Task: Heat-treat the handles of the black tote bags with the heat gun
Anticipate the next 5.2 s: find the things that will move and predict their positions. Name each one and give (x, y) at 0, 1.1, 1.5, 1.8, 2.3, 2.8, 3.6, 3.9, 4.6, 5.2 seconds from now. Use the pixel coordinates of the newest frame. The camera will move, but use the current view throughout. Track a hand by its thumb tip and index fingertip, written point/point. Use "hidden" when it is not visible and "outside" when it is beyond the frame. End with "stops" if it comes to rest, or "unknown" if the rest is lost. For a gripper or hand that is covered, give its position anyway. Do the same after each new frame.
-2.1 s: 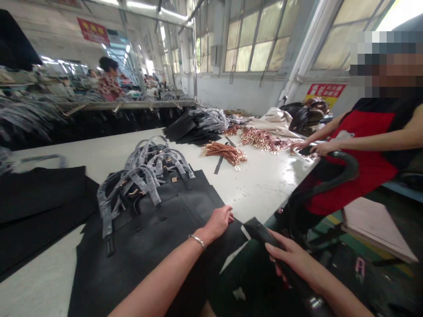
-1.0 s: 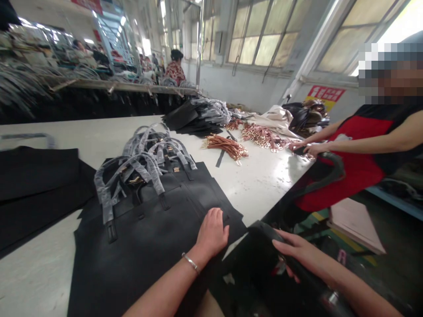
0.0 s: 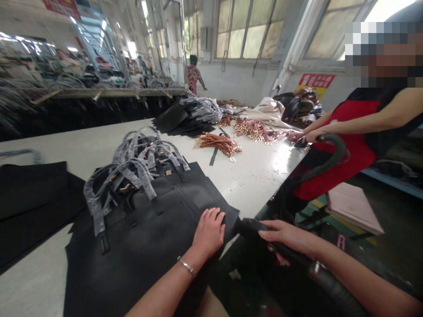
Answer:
black heat gun with hose: (278, 244) (289, 245) (295, 257) (287, 257) (271, 246) (253, 254) (245, 250) (236, 231) (198, 209) (176, 221)
left hand: (223, 225)/(224, 214) (242, 228)/(243, 228) (245, 225)/(242, 230) (237, 223)/(237, 230) (187, 240)/(191, 230) (193, 241)/(197, 232) (196, 243)/(200, 233) (197, 245)/(201, 234) (202, 246)/(203, 237) (212, 242)/(211, 230)
right hand: (256, 230)/(250, 227) (276, 232)/(272, 216) (285, 246)/(282, 229) (276, 248)/(270, 229) (256, 233)/(250, 225) (237, 245)/(231, 231) (228, 240)/(227, 231) (220, 219)/(221, 213) (182, 201)/(187, 203) (161, 218)/(165, 205)

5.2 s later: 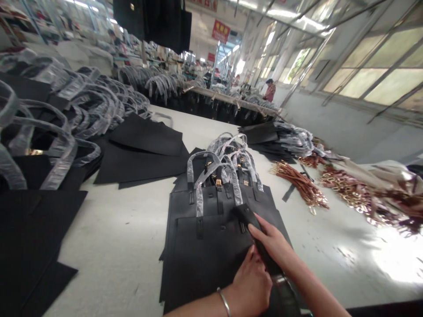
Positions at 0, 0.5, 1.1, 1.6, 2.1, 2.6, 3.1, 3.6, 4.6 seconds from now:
black heat gun with hose: (259, 239) (245, 249) (240, 250) (208, 248) (202, 250) (203, 257) (208, 255) (203, 248) (210, 244)
left hand: (272, 287)/(273, 272) (276, 283)/(288, 276) (258, 306)/(261, 291) (234, 308)/(236, 282) (239, 308)/(237, 283) (245, 295)/(244, 284) (248, 307)/(244, 284) stops
right hand: (250, 227)/(248, 214) (234, 240)/(231, 224) (227, 239)/(227, 221) (190, 239)/(191, 222) (181, 247)/(181, 236) (183, 252)/(184, 244) (191, 250)/(192, 232) (183, 243)/(186, 226) (193, 238)/(196, 219)

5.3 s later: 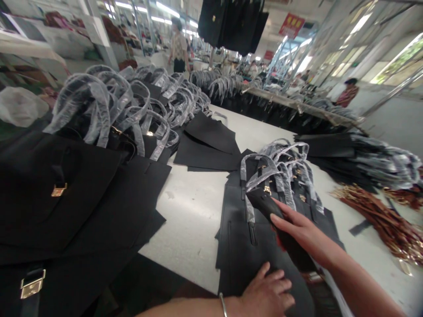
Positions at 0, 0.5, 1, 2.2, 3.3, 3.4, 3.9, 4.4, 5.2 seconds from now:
black heat gun with hose: (282, 229) (303, 264) (298, 265) (300, 290) (307, 299) (315, 299) (282, 292) (280, 296) (329, 296)
black tote bag panel with wrapped handle: (270, 269) (270, 269) (270, 269) (270, 269) (270, 269) (270, 269) (270, 269) (281, 315) (290, 316)
left hand: outside/(292, 304) (263, 204)/(268, 200) (274, 198)/(271, 201) (270, 242)/(267, 252) (274, 275)/(277, 282) (269, 273)/(272, 278) (232, 241)/(233, 236) (243, 249)/(244, 245) (269, 233)/(266, 225)
right hand: (268, 214)/(268, 199) (298, 273)/(301, 248) (293, 269)/(304, 250) (296, 304)/(282, 270) (301, 311)/(295, 272) (300, 301)/(298, 266) (274, 306)/(268, 259) (269, 299)/(259, 253) (308, 288)/(302, 259)

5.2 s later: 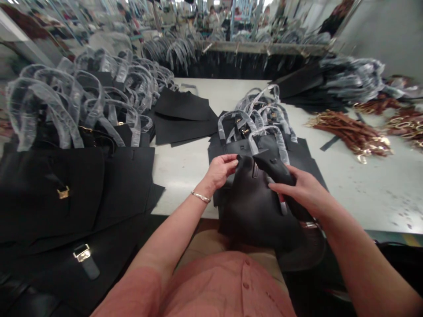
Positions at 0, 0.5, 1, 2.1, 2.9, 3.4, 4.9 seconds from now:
black heat gun with hose: (284, 183) (296, 198) (322, 214) (297, 216) (266, 198) (254, 204) hidden
black tote bag panel with wrapped handle: (268, 210) (251, 204) (187, 195) (235, 210) stops
left hand: (241, 162)/(239, 158) (227, 142)/(225, 138) (213, 55)/(218, 55) (252, 202)/(255, 203) (247, 211)/(250, 207) (250, 221)/(248, 219) (234, 170)/(236, 169)
right hand: (269, 183)/(268, 171) (284, 201)/(288, 181) (308, 206)/(312, 190) (279, 205)/(275, 196) (250, 188)/(246, 181) (239, 201)/(235, 189) unknown

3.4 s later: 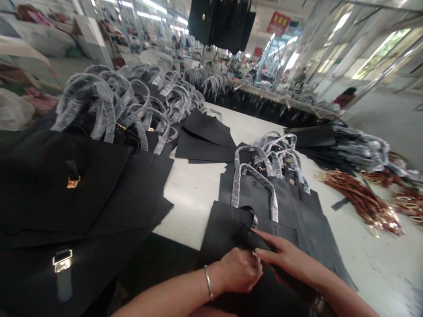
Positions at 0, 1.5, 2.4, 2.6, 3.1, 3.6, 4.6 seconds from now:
black heat gun with hose: (272, 258) hidden (288, 252) (285, 262) (283, 267) (271, 278) (235, 229)
left hand: (260, 275)/(256, 271) (248, 207)/(250, 206) (234, 238)/(230, 238) (237, 241)/(237, 243) (243, 248)/(245, 247) (243, 256)/(243, 255) (244, 255)/(242, 248)

